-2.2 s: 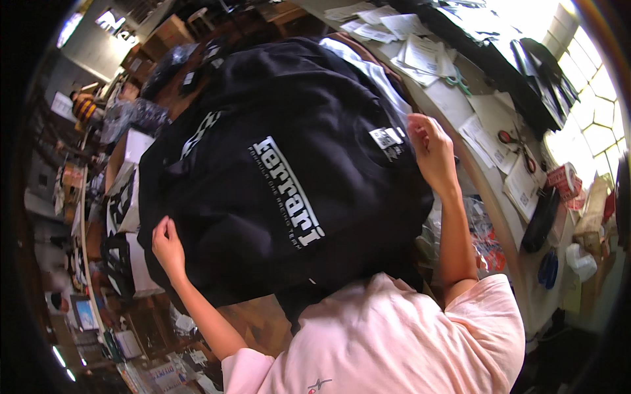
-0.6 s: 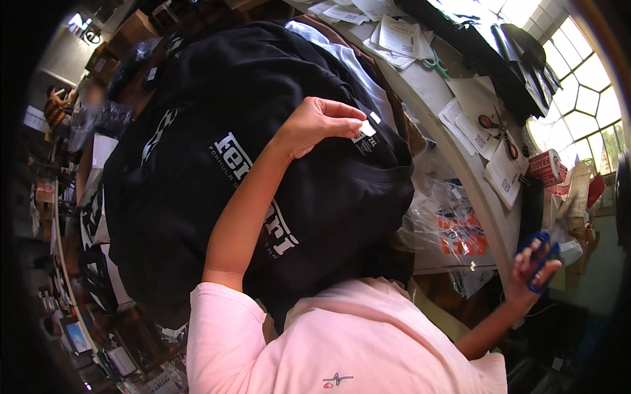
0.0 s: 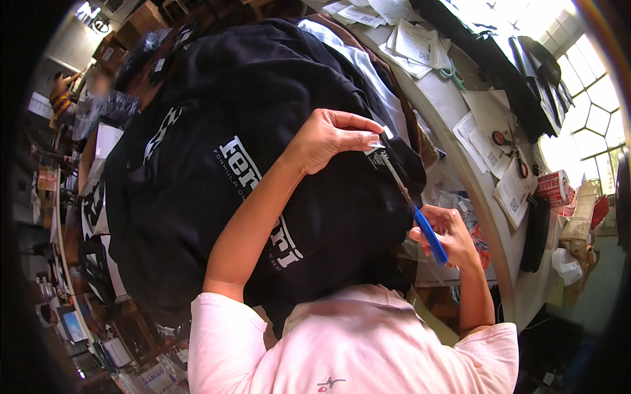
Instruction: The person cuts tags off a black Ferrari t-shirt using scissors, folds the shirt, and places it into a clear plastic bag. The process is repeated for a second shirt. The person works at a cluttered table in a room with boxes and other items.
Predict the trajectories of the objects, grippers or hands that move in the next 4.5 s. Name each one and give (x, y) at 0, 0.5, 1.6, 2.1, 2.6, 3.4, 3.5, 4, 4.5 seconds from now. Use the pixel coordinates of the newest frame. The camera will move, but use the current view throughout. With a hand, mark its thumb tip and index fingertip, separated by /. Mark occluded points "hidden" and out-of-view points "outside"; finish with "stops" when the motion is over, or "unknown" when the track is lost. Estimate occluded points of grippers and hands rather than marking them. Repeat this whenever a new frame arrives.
blue-handled scissors: (416, 212) (414, 203) (417, 197) (417, 197) (413, 197) (409, 194) (408, 193) (404, 193) (403, 190)
left hand: (374, 137)/(378, 128) (376, 147)/(379, 133) stops
right hand: (411, 230)/(420, 233) (407, 222)/(418, 225) (410, 207)/(418, 218) (409, 205)/(422, 221) (407, 203)/(417, 223) (404, 200)/(408, 220) (403, 199)/(407, 219) (400, 197)/(401, 219) (397, 193)/(399, 216)

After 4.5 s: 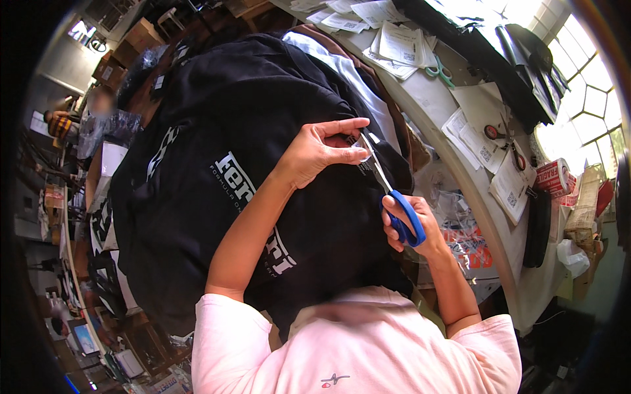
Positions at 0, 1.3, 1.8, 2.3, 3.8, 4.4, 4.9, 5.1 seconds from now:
black Ferrari t-shirt: (245, 202) (272, 196) (272, 196) (230, 215) (238, 200) (232, 197) (241, 206) (240, 211)
blue-handled scissors: (392, 194) (543, 278) (546, 257) (546, 272) stops
left hand: (364, 153)/(367, 126) (418, 191)/(420, 189) (271, 178)/(268, 150) (134, 267)/(129, 265) (135, 281)/(134, 270) (108, 271)/(110, 262) (97, 269)/(104, 256) (134, 279)/(140, 265)
right hand: (386, 197)/(390, 221) (540, 281)/(541, 289) (544, 264)/(549, 266) (380, 112)/(383, 108) (305, 74)/(314, 77) (285, 105)/(296, 105) (353, 54)/(348, 55) (361, 54)/(356, 57)

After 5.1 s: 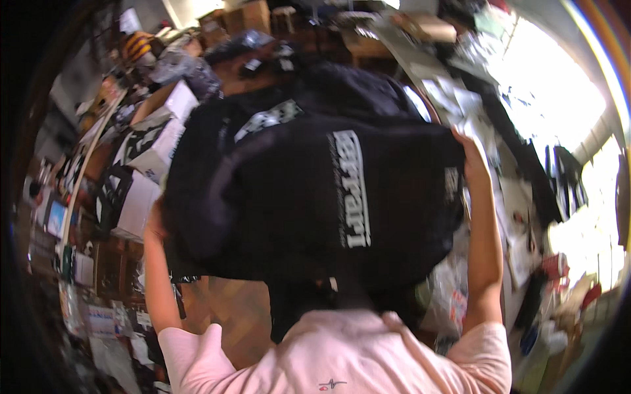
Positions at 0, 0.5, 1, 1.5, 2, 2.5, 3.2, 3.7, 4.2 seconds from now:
black Ferrari t-shirt: (315, 192) (327, 164) (336, 206) (357, 207) outside (287, 165) (295, 188) (305, 194) (307, 199)
left hand: (165, 194)/(178, 187) (189, 212)/(198, 209) (168, 225)/(180, 224) (145, 160)/(158, 156) (91, 60)/(99, 59) (145, 231)/(145, 222) (250, 156)/(251, 148) (340, 129)/(328, 121) (346, 189)/(320, 169)
right hand: (455, 127)/(450, 127) (530, 64)/(519, 62) (574, 115)/(567, 102) (545, 107)/(542, 94) (513, 7)/outside (467, 190)/(472, 187) (421, 130)/(421, 128) (397, 119)/(400, 115) (420, 166)/(433, 171)

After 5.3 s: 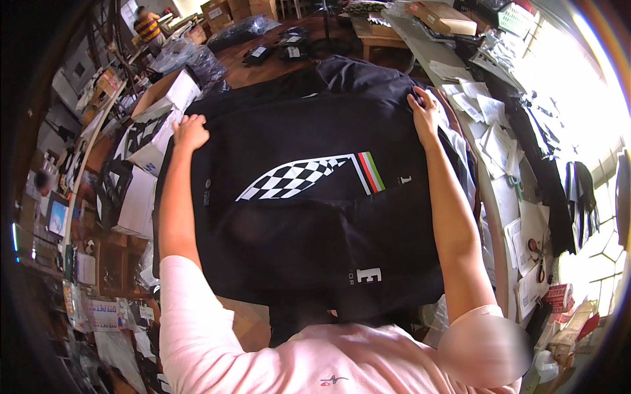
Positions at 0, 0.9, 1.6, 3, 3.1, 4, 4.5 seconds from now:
black Ferrari t-shirt: (315, 197) (286, 233) (275, 248) (282, 242) (282, 242) (235, 254) (250, 239)
left hand: (199, 130)/(201, 124) (129, 224)/(131, 213) (155, 265)/(157, 256) (195, 189)/(193, 169) (178, 199)/(173, 180) (149, 251)/(152, 256) (165, 256)/(165, 261)
right hand: (408, 96)/(415, 90) (492, 175)/(492, 166) (479, 238)/(477, 228) (390, 214)/(399, 176) (384, 227)/(392, 190) (271, 266)/(260, 257) (230, 291)/(223, 248)

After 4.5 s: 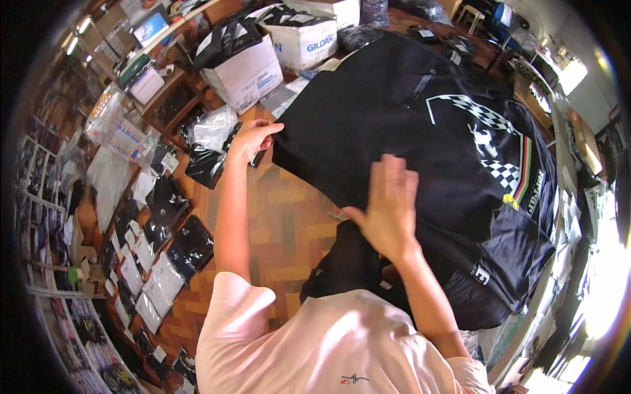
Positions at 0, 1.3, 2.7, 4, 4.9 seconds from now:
black Ferrari t-shirt: (404, 177) (458, 213) (459, 218) (503, 248) (565, 223)
left hand: (286, 124)/(276, 128) (424, 120)/(421, 109) (389, 128)/(384, 119) (511, 183)/(505, 177) (543, 174)/(550, 168)
right hand: (351, 206)/(384, 165) (461, 195)/(485, 186) (434, 196)/(457, 177) (540, 237)/(548, 225) (579, 265)/(590, 255)

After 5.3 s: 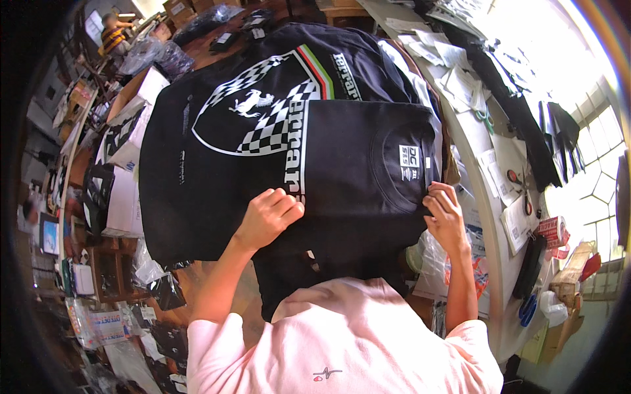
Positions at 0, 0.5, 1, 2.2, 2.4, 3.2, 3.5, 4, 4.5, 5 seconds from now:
black Ferrari t-shirt: (360, 158) (358, 159) (351, 164) (347, 95) (331, 111) (320, 130) (316, 136) (345, 139) stops
clear plastic bag: hidden hidden hidden (567, 211) (567, 217) (567, 217) (571, 213) (562, 131) (217, 105) (222, 160)
left hand: (294, 210)/(298, 209) (336, 151)/(324, 117) (352, 130)/(339, 96) (346, 13)/(338, 22) (296, 65)/(303, 82) (280, 128)/(279, 118) (276, 139)/(266, 122) (432, 93)/(403, 40) (225, 121)/(162, 120) (200, 209)/(172, 216)
right hand: (427, 215)/(424, 201) (422, 109)/(429, 119) (506, 105)/(512, 110) (553, 224)/(556, 224) (565, 222)/(562, 224) (556, 230)/(557, 229) (573, 225)/(571, 229) (586, 107)/(578, 101) (247, 82)/(231, 69) (259, 166)/(253, 143)

